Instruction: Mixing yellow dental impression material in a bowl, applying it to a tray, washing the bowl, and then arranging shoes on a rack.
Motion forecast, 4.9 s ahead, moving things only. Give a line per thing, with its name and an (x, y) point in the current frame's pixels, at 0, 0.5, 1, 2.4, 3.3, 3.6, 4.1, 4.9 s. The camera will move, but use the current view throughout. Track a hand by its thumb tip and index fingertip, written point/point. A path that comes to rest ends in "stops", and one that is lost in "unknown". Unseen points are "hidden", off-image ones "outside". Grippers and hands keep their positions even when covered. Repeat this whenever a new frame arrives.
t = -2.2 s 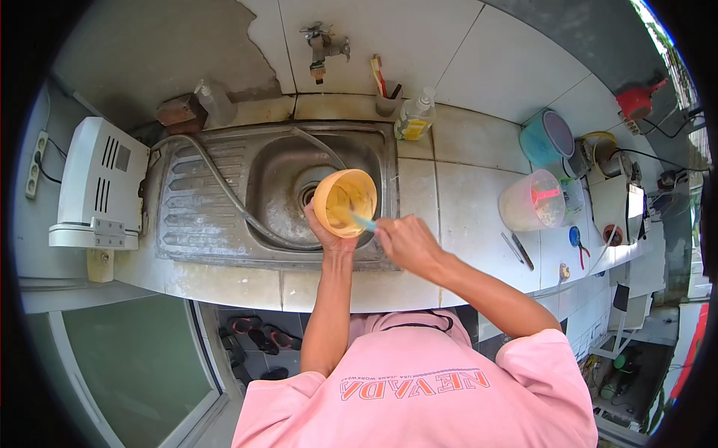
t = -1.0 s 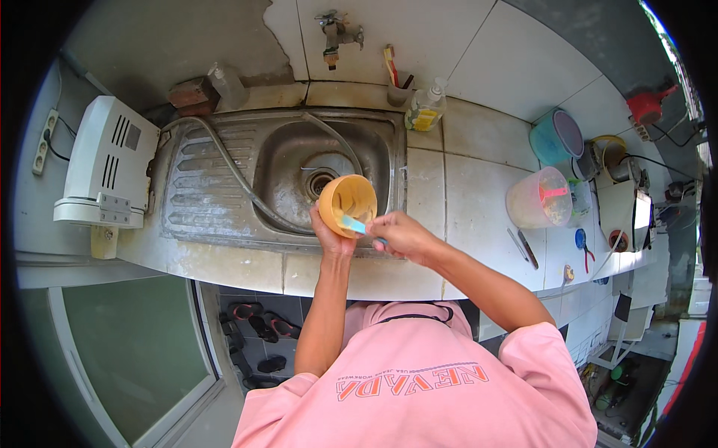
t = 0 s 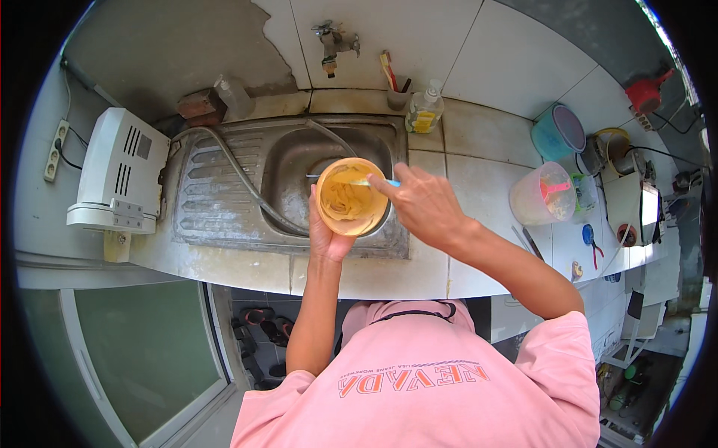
orange rubber mixing bowl: (352, 196) (357, 202) (403, 222) (551, 303) (587, 248) (593, 255) (598, 271) (593, 272)
light blue mixing spatula: (377, 183) (386, 189) (420, 221) (565, 323) (600, 298) (589, 300) (605, 292) (601, 301)
left hand: (310, 188)/(340, 175) (326, 190)/(347, 178) (375, 209)/(395, 201) (548, 284)/(558, 285) (581, 235)/(589, 231) (587, 242)/(594, 236) (593, 258)/(598, 253) (586, 257)/(593, 252)
right hand: (403, 204)/(382, 185) (408, 208)/(398, 191) (437, 239)/(432, 225) (564, 341)/(569, 329) (600, 311)/(606, 298) (595, 308)/(589, 300) (609, 296)/(604, 291) (602, 309)/(603, 300)

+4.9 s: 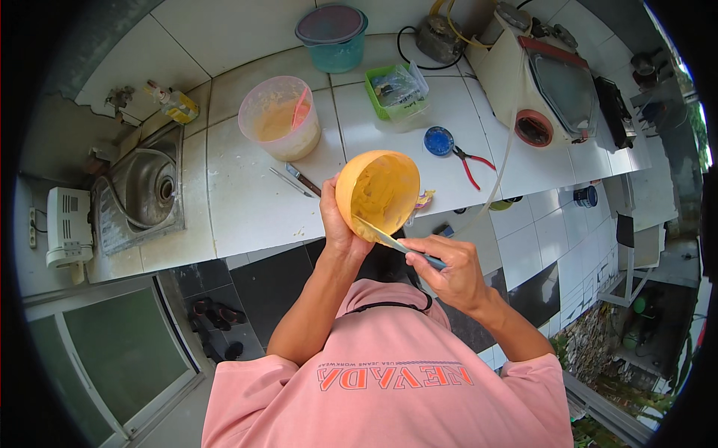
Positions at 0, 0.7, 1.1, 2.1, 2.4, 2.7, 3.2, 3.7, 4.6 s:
orange rubber mixing bowl: (378, 195) (389, 198) (384, 198) (396, 212) (398, 218) (386, 247) (389, 285) stops
light blue mixing spatula: (397, 244) (412, 220) (410, 247) (417, 242) (420, 255) (424, 273) (451, 215) (442, 211) (453, 204)
left hand: (333, 174)/(365, 162) (344, 174)/(377, 162) (346, 179)/(373, 170) (365, 181)/(398, 175) (370, 198)/(397, 189) (359, 240)/(379, 229) (362, 274)/(381, 265) unknown
right hand: (409, 260)/(402, 242) (438, 245)/(427, 222) (428, 260)/(416, 239) (452, 252)/(440, 237) (454, 261)/(440, 252) (443, 272)/(431, 270) (461, 227)/(458, 213) (460, 226)/(451, 209) (462, 215)/(459, 204)

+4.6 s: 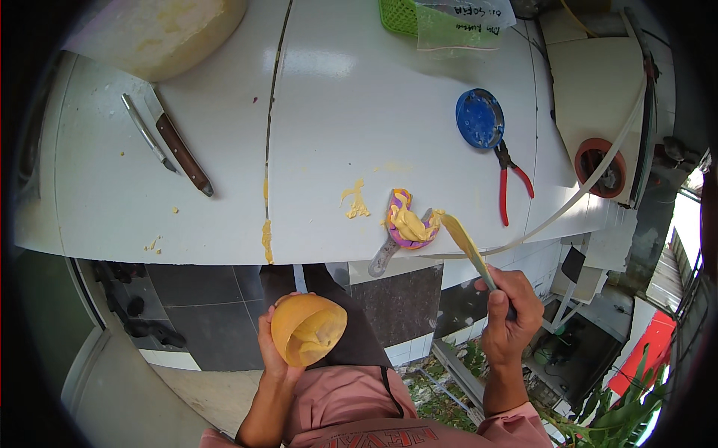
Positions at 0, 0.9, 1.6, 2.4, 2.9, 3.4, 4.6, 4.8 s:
orange rubber mixing bowl: (309, 329) (350, 348) (352, 350) (339, 343) (331, 339) (329, 337) (364, 344) (364, 332)
light blue mixing spatula: (477, 260) (476, 244) (459, 263) (458, 247) (461, 241) (461, 266) (430, 358) (391, 368)
left hand: (270, 306)/(298, 294) (309, 310)/(355, 274) (314, 311)/(361, 275) unknown
right hand: (488, 288)/(492, 268) (499, 268)/(495, 234) (491, 291)/(484, 262) (492, 280)/(481, 247) (491, 271)/(483, 238) (494, 298)/(487, 268) (474, 376)/(463, 358) (436, 385)/(418, 366)

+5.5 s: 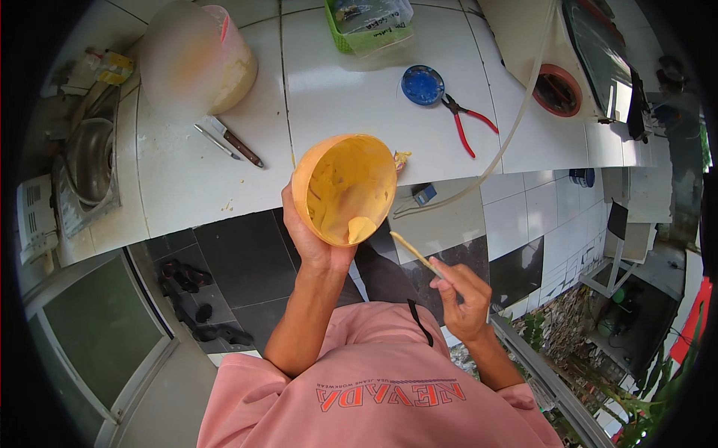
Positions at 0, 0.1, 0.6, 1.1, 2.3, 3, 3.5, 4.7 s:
orange rubber mixing bowl: (344, 189) (358, 191) (341, 232) (352, 241) (339, 267) (332, 249) (323, 255) (323, 259)
light blue mixing spatula: (422, 259) (426, 240) (398, 262) (463, 208) (418, 181) (395, 249) (425, 187) (423, 174)
purple dental impression tray with metal handle: (401, 160) (401, 160) (401, 160) (379, 160) stops
left hand: (290, 181)/(321, 157) (299, 171)/(334, 151) (296, 220)/(324, 203) (319, 216)/(354, 196) (305, 247)/(333, 223) (307, 233)/(329, 206) (300, 238)/(318, 213) (301, 243)/(318, 220)
right hand: (436, 280)/(432, 257) (450, 260)/(444, 236) (421, 264)/(406, 261) (476, 215)/(468, 211) (445, 186)/(429, 171) (421, 253)/(405, 236) (456, 204)/(442, 181) (458, 187)/(445, 167)

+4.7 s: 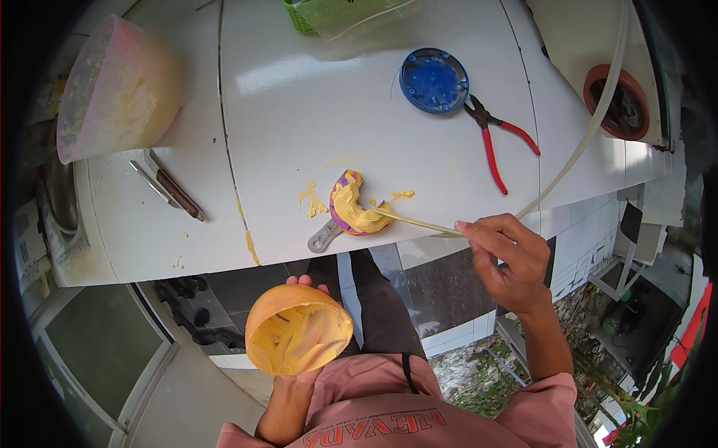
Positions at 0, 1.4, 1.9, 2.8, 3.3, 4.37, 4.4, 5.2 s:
orange rubber mixing bowl: (297, 329) (297, 331) (297, 331) (301, 327) (306, 332) (250, 293) (242, 288) (243, 296)
light blue mixing spatula: (432, 225) (437, 230) (441, 232) (451, 239) (380, 328) (304, 363) (322, 369) (354, 330)
left hand: (269, 310)/(289, 277) (270, 312)/(290, 282) (270, 310)/(290, 281) (273, 308)/(294, 278) (229, 308)/(277, 277) (186, 306)/(210, 254) (181, 302)/(205, 248) (204, 232)/(275, 217)
right hand: (481, 242)/(465, 221) (495, 247)/(470, 226) (496, 247)/(470, 227) (494, 257)/(477, 233) (449, 350)/(402, 335) (353, 377)/(330, 376) (358, 379)/(332, 383) (373, 363)/(368, 338)

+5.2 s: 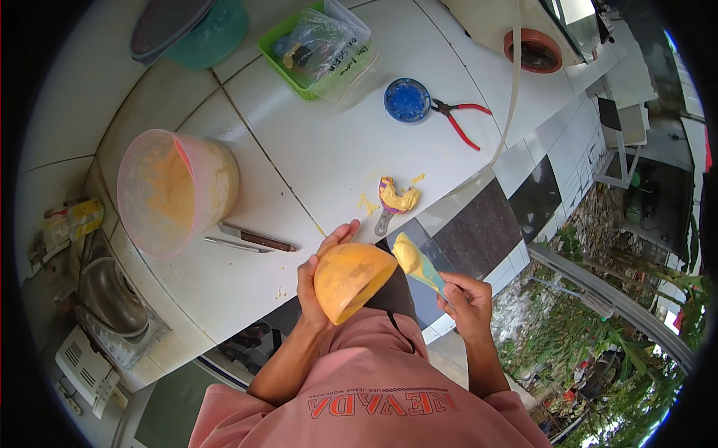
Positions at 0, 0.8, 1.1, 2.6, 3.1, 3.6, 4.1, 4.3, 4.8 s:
orange rubber mixing bowl: (351, 281) (345, 295) (342, 295) (303, 269) (304, 271) (299, 276) (301, 284) stops
light blue mixing spatula: (425, 270) (424, 228) (425, 226) (431, 223) (435, 229) (424, 207) (429, 191) (423, 193) (440, 203)
left hand: (312, 252)/(348, 225) (314, 265)/(354, 244) (309, 265)/(350, 244) (255, 250)/(291, 226) (256, 251)/(292, 229) (264, 258)/(291, 238) (266, 263)/(291, 242) stops
right hand: (445, 284)/(435, 271) (435, 252)/(436, 230) (436, 249)/(438, 228) (450, 248)/(444, 225) (456, 255)/(450, 230) (451, 232)/(437, 206) (450, 205)/(446, 179) (443, 204)/(441, 185) (461, 217)/(459, 200)

